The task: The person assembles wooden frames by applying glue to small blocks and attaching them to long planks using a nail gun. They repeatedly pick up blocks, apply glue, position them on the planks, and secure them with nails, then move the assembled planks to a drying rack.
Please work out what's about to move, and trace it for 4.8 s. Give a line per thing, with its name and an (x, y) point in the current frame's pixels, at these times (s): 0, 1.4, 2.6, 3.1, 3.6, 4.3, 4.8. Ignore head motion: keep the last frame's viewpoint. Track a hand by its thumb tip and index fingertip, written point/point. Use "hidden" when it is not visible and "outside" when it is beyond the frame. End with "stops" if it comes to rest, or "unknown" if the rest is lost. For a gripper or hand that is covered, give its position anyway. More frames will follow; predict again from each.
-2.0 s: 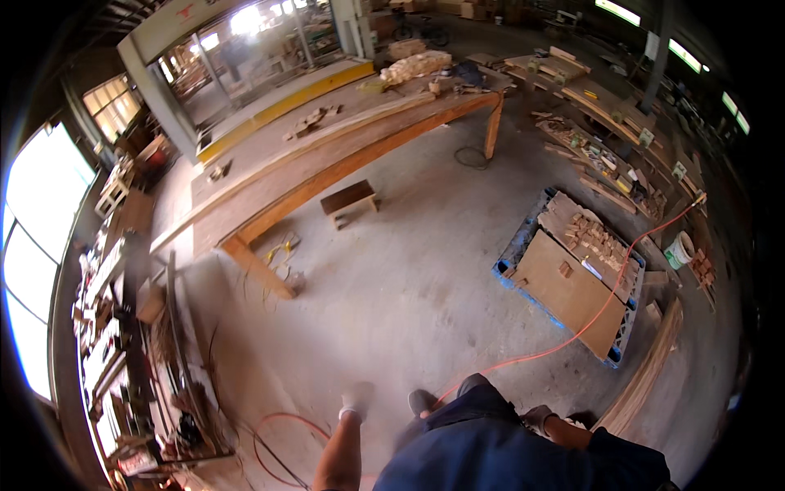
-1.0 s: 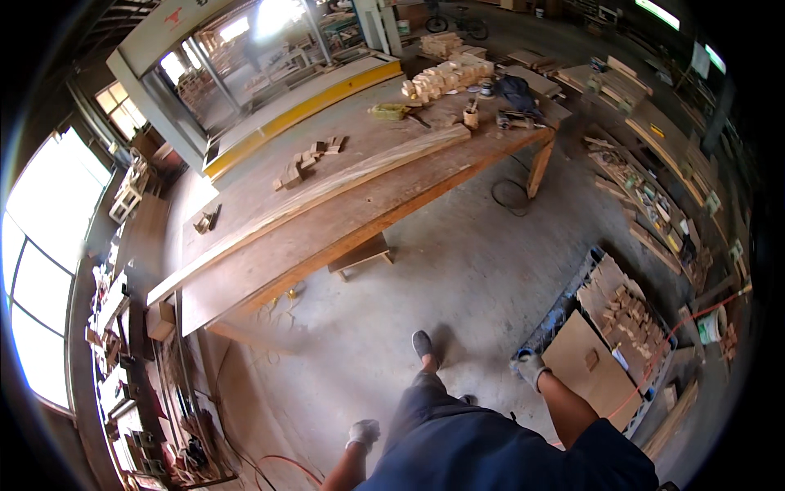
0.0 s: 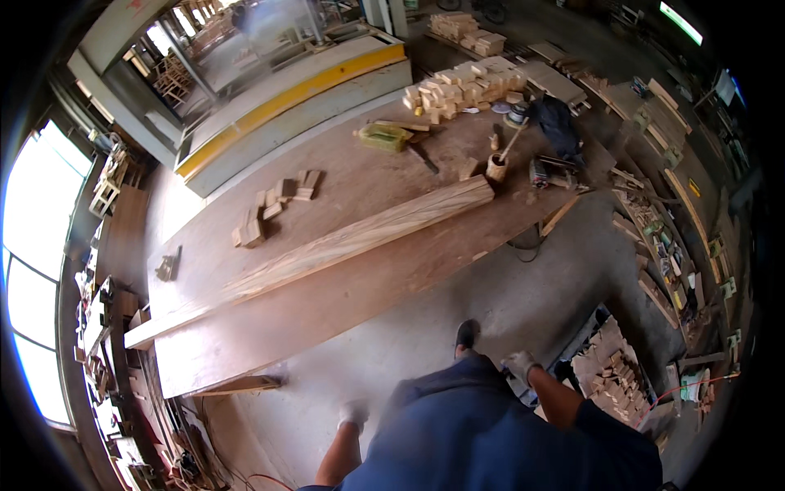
long wooden plank: (314, 263) (336, 274) (325, 298) (336, 297) (329, 283) (357, 265) (354, 278)
long wooden plank: (310, 252) (334, 262) (322, 285) (332, 284) (326, 273) (351, 260) (357, 256)
left hand: (368, 400)/(368, 401) (421, 237)/(411, 209) (457, 260)/(448, 236) (511, 244)/(509, 234) (454, 251)/(454, 243) (447, 270)/(433, 245) (448, 281)/(437, 260)
right hand: (500, 360)/(502, 363) (490, 220)/(485, 196) (513, 251)/(495, 221) (559, 251)/(546, 222) (514, 259)/(499, 228) (496, 257)/(496, 248) (494, 241)/(490, 223)

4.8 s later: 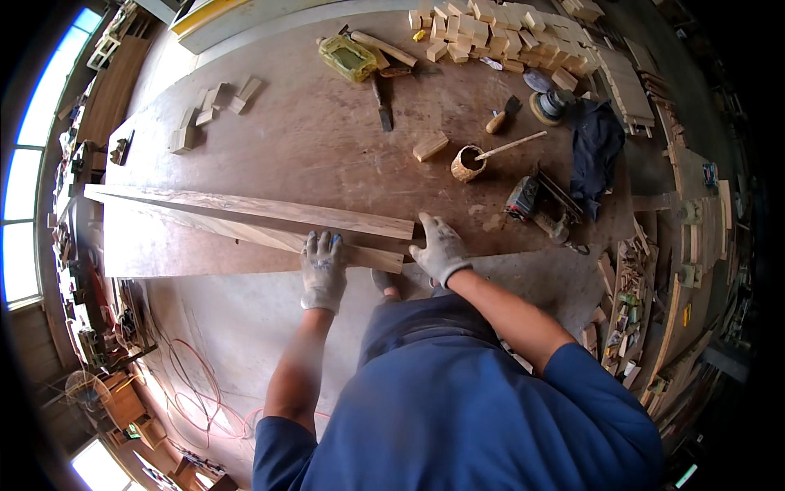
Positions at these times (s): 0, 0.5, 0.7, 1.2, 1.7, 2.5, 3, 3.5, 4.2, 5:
small wooden block: (430, 145) (430, 145) (430, 145) (430, 145) (424, 170) (422, 187) (434, 189) (436, 187) (458, 180) (449, 176)
wooden glue stick: (509, 145) (509, 145) (509, 145) (509, 145) (509, 145) (508, 144) (519, 145) (520, 143) (531, 156) (532, 177)
left hand: (342, 262)/(338, 236) (349, 264)/(346, 242) (347, 264)/(345, 246) (409, 162)/(404, 148) (415, 182)/(412, 170) (402, 188)/(422, 183) (437, 206)/(437, 191) (429, 194)/(438, 186) (437, 178)/(459, 179) (431, 178)/(449, 178)
right hand: (414, 245)/(422, 220) (410, 236)/(415, 219) (409, 234)/(413, 221) (446, 251)/(452, 227) (452, 252)/(458, 232) (487, 148)/(485, 155) (501, 145)/(496, 151) (504, 141)/(501, 152) (527, 151)/(515, 158) (518, 178)/(508, 177)

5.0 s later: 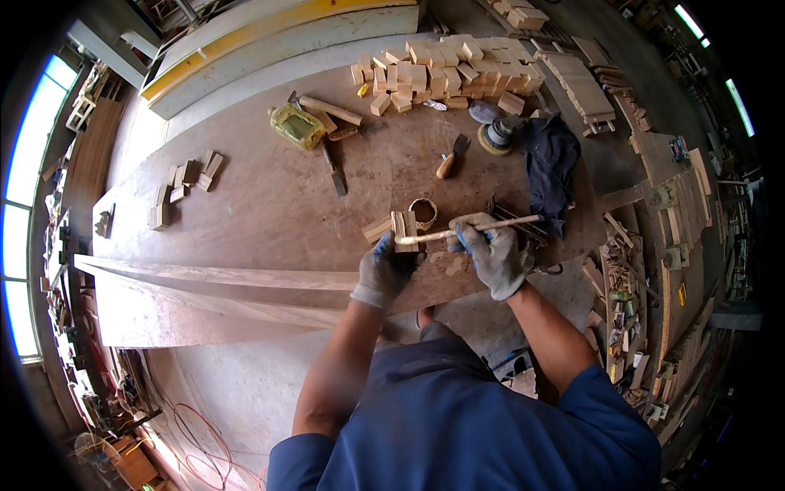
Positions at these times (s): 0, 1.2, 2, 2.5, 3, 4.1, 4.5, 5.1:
small wooden block: (404, 231) (401, 237) (396, 233) (393, 231) (394, 235) (377, 252) (315, 295) (347, 330)
wooden glue stick: (469, 230) (487, 203) (471, 246) (464, 267) (463, 250) (464, 195) (454, 186) (454, 186)
left hand: (388, 235)/(407, 231) (379, 238)/(406, 229) (376, 233)/(400, 225) (375, 232)/(398, 225) (373, 234)/(398, 228) (358, 256)/(381, 243) (329, 309)/(325, 286) (344, 336)/(346, 316)
right hand: (464, 226)/(455, 226) (483, 200)/(475, 202) (459, 248)/(457, 238) (451, 267)/(448, 260) (451, 250)/(445, 247) (455, 194)/(452, 196) (435, 218)/(439, 220) (379, 333)/(380, 312)

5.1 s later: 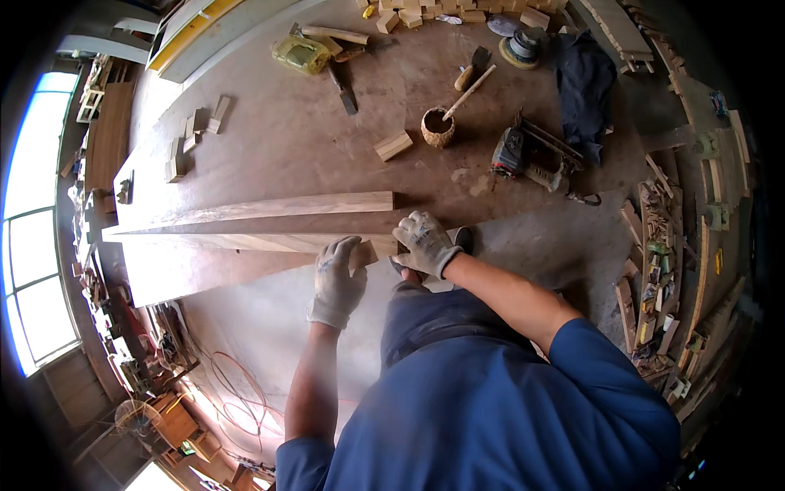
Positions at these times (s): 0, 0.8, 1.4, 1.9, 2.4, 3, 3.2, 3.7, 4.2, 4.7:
small wooden block: (361, 255) (397, 239) stops
grey and red nail gun: (530, 153) (530, 153) (530, 153) (530, 153) (530, 153) (530, 153) (530, 153) (530, 153) (535, 156) (505, 218)
left hand: (359, 262)/(360, 240) (387, 245)/(399, 226) (390, 250)/(399, 223) (393, 245)/(400, 225) (395, 246)/(400, 227) (398, 244)/(403, 228) (397, 243)/(403, 229) (403, 243)/(406, 229) (398, 245)/(404, 231) (396, 245)/(402, 229)
right hand: (400, 260)/(401, 237) (440, 253)/(434, 226) (439, 253)/(434, 225) (438, 252)/(434, 224) (414, 257)/(422, 238) (403, 245)/(413, 246) (403, 245)/(413, 247) (425, 235)/(431, 234) (530, 173)/(534, 147) (496, 233)/(494, 213)

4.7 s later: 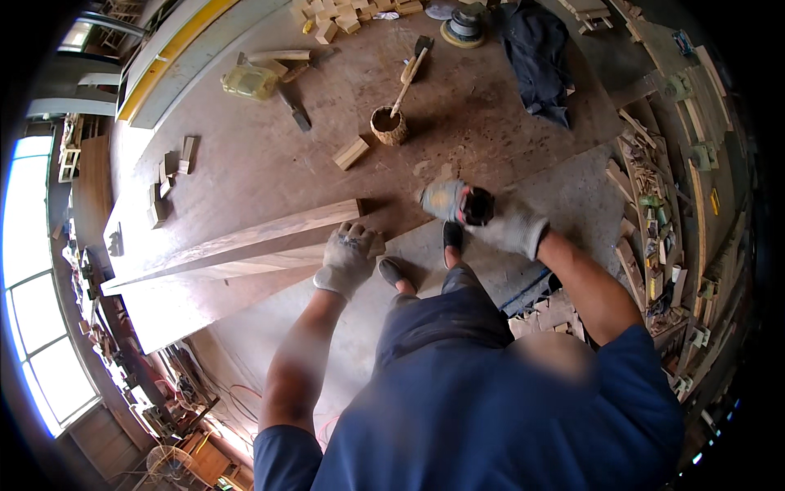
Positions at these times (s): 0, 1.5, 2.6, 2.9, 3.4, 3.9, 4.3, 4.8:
long wooden plank: (243, 266) (243, 266) (243, 266) (237, 270) (230, 270) stops
small wooden block: (377, 245) (378, 245) (375, 243) (375, 241) (376, 237) (378, 234) (385, 231) (387, 233)
grey and red nail gun: (461, 205) (430, 244) (439, 229) (421, 208) (364, 205) (327, 216) (319, 221) (315, 228)
left hand: (370, 252)/(374, 235) (372, 251)/(375, 233) (372, 253)/(373, 226) (384, 244)/(382, 229) (406, 237)/(401, 225) (407, 229)/(403, 219) (411, 222)/(412, 217) (411, 219)/(405, 200)
right hand: (466, 220)/(461, 201) (425, 254)/(424, 239) (445, 251)/(442, 236) (431, 232)/(431, 216) (377, 224)/(370, 203) (346, 233)/(347, 218) (338, 235)/(341, 217) (330, 235)/(347, 222)

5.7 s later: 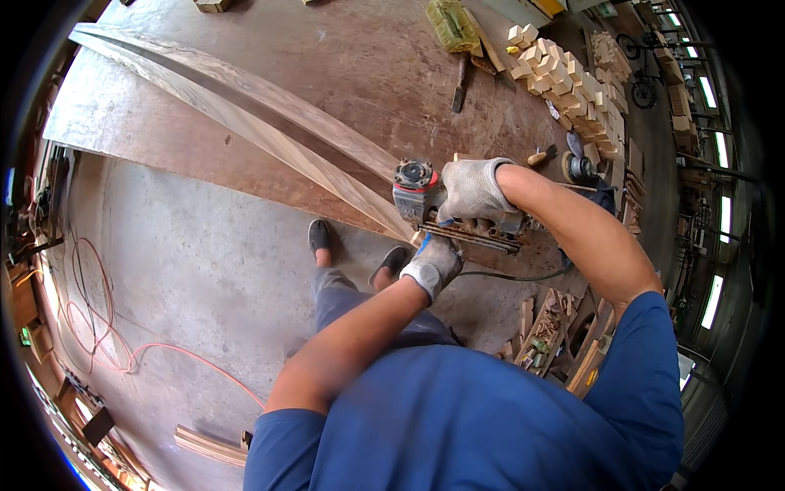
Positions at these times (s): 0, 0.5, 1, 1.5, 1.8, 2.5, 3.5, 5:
long wooden plank: (248, 125) (247, 126) (277, 138) (296, 140) (297, 137) (234, 110) (288, 106) (288, 106)
small wooden block: (420, 237) (420, 237) (436, 246) (434, 247) (433, 247) (370, 219) (394, 217) (394, 217)
small wooden block: (464, 157) (464, 157) (464, 157) (464, 157) (464, 157) (464, 157) (496, 216) hidden
grey and red nail gun: (442, 203) (446, 203) (537, 252) (534, 231) (533, 231) (547, 241) (547, 241) hidden
left hand: (449, 258)/(455, 239) (451, 255)/(452, 242) (411, 232)/(411, 226) (402, 234)/(409, 222) (401, 234)/(409, 222) (342, 213)/(353, 208) (488, 215)/(489, 205) (491, 208)/(486, 207)
right hand: (448, 216)/(465, 220) (452, 218)/(469, 220) (525, 273)/(530, 263) (524, 244)/(537, 232) (512, 248)/(531, 230) (458, 206)/(469, 185) (508, 230)/(490, 219) (499, 225)/(498, 221)

